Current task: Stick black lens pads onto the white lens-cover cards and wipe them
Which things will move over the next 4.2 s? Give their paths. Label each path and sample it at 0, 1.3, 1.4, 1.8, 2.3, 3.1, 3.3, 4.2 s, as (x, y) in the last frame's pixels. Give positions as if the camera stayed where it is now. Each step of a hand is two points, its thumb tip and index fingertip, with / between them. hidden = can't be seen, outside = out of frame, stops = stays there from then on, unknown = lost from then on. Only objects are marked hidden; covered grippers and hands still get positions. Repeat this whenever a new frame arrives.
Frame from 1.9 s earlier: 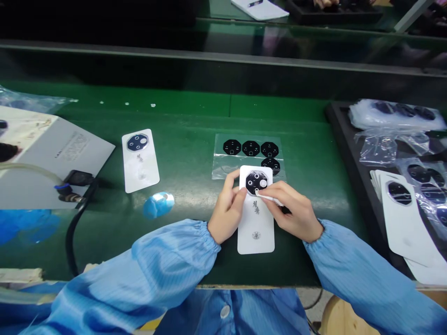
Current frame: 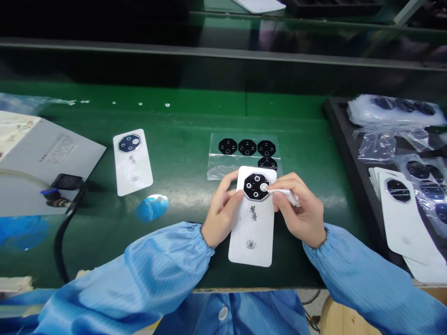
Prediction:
white phone back cover: (253, 217) (255, 221) (254, 221) (253, 218) (257, 213) (263, 221) stops
folded white wiping cloth: (285, 195) (263, 199) (263, 199) (268, 199) (288, 191) (287, 161) (286, 161) (293, 162)
left hand: (247, 190)/(244, 172) (249, 199)/(251, 176) (249, 199)/(251, 176) (249, 198)/(252, 176) (251, 194)/(239, 163) (274, 172)/(260, 161) (274, 173)/(261, 160) (279, 163)/(270, 154)
right hand: (276, 193)/(269, 190) (266, 201)/(255, 196) (266, 202)/(255, 198) (267, 200)/(257, 198) (280, 187)/(273, 183) (285, 173)/(278, 152) (283, 174)/(276, 152) (285, 171)/(282, 147)

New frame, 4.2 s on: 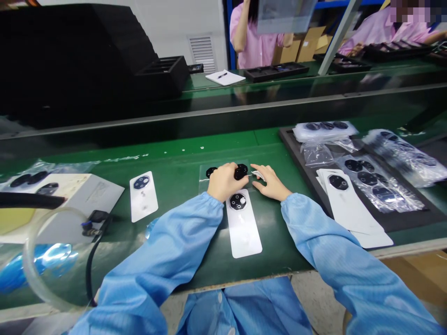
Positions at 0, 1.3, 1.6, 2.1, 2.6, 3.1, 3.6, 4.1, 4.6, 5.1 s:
black octagonal lens pad: (240, 173) (235, 177) (227, 195) (236, 198) stops
left hand: (246, 177)/(241, 172) (241, 187)/(239, 171) (230, 203)/(230, 184) (237, 208)/(237, 188) (238, 209)/(237, 189) (238, 208)/(238, 189) (239, 205)/(239, 187) (238, 207)/(238, 186) (239, 206)/(238, 185) (239, 207)/(237, 180)
right hand: (254, 182)/(249, 166) (247, 188)/(245, 171) (244, 218)/(239, 187) (242, 216)/(241, 190) stops

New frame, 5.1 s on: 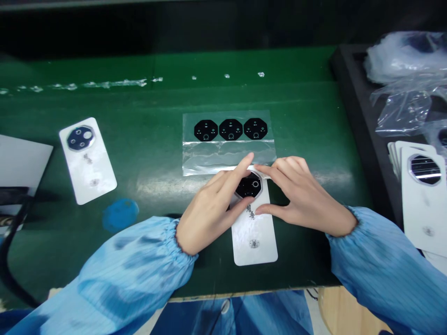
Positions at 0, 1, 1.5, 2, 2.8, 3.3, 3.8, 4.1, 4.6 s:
white phone back cover: (253, 218) (253, 218) (302, 200) outside outside hidden hidden hidden hidden
white phone back cover: (87, 161) (87, 161) (87, 161) (87, 161) (87, 161) (87, 161) (84, 157) (96, 144) (212, 207)
folded white wiping cloth: hidden (287, 177) (351, 188) hidden hidden hidden (375, 155) (277, 170) (277, 180)
black octagonal lens pad: (249, 185) (246, 187) (294, 167) outside (439, 169) stops
blue protective film: (80, 138) (80, 138) (80, 138) (80, 138) (80, 138) (80, 138) (75, 135) (98, 123) (200, 167)
left hand: (251, 199)/(255, 155) (255, 216)/(250, 164) (249, 215)/(235, 153) (243, 199)/(251, 183) (242, 201)/(250, 187) (244, 197)/(248, 182) (111, 156)/(45, 144) (93, 148)/(69, 147) (193, 199)/(174, 162)
right hand: (255, 212)/(255, 170) (267, 177)/(266, 156) (320, 188)/(321, 189) outside (412, 182)/(444, 199) unknown

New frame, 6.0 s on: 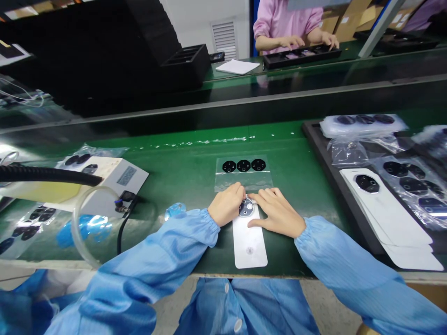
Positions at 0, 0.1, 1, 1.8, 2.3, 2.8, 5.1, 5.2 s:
white phone back cover: (249, 233) (249, 233) (249, 233) (249, 233) (249, 233) (249, 233) outside outside
folded white wiping cloth: hidden hidden hidden hidden (272, 185) (255, 203) hidden hidden
blue protective film: (246, 207) (247, 207) hidden (174, 210) stops
left hand: (242, 196)/(243, 200) (241, 196)/(243, 200) (225, 220)/(229, 224) (157, 210)/(164, 208) (228, 214)/(229, 199) (249, 225)/(246, 190) outside outside

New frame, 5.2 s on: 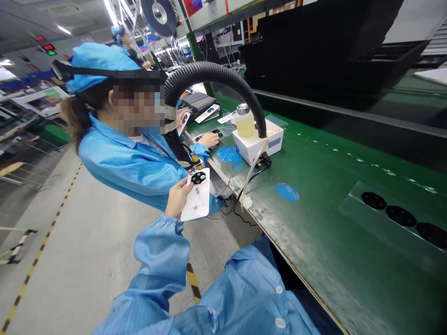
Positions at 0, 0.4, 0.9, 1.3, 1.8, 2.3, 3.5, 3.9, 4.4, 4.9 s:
white phone back cover: (196, 194) (199, 203) (344, 259) (369, 288) stops
folded white wiping cloth: hidden hidden outside outside outside (401, 269) (416, 285) (390, 282) (391, 282) (395, 284)
left hand: (198, 182)/(195, 177) (203, 188)/(199, 182) (357, 243)/(343, 220) (361, 261)/(375, 239) (379, 289)/(399, 261) (386, 293)/(397, 245) (384, 289)/(397, 248) stops

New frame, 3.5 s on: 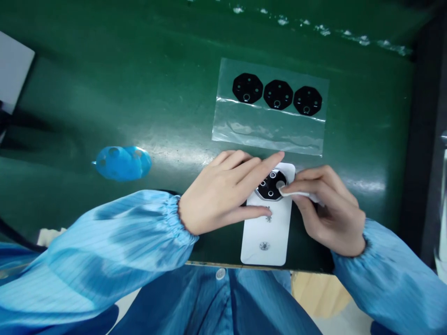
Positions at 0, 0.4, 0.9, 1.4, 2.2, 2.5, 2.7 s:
folded white wiping cloth: (300, 194) (282, 195) (282, 196) (285, 199) (288, 188) hidden hidden
right hand: (295, 189)/(285, 191) (281, 202)/(274, 197) (284, 200)/(273, 198) (287, 199)/(276, 196) (286, 187)/(275, 185) (279, 189)/(266, 184) (280, 188)/(266, 184)

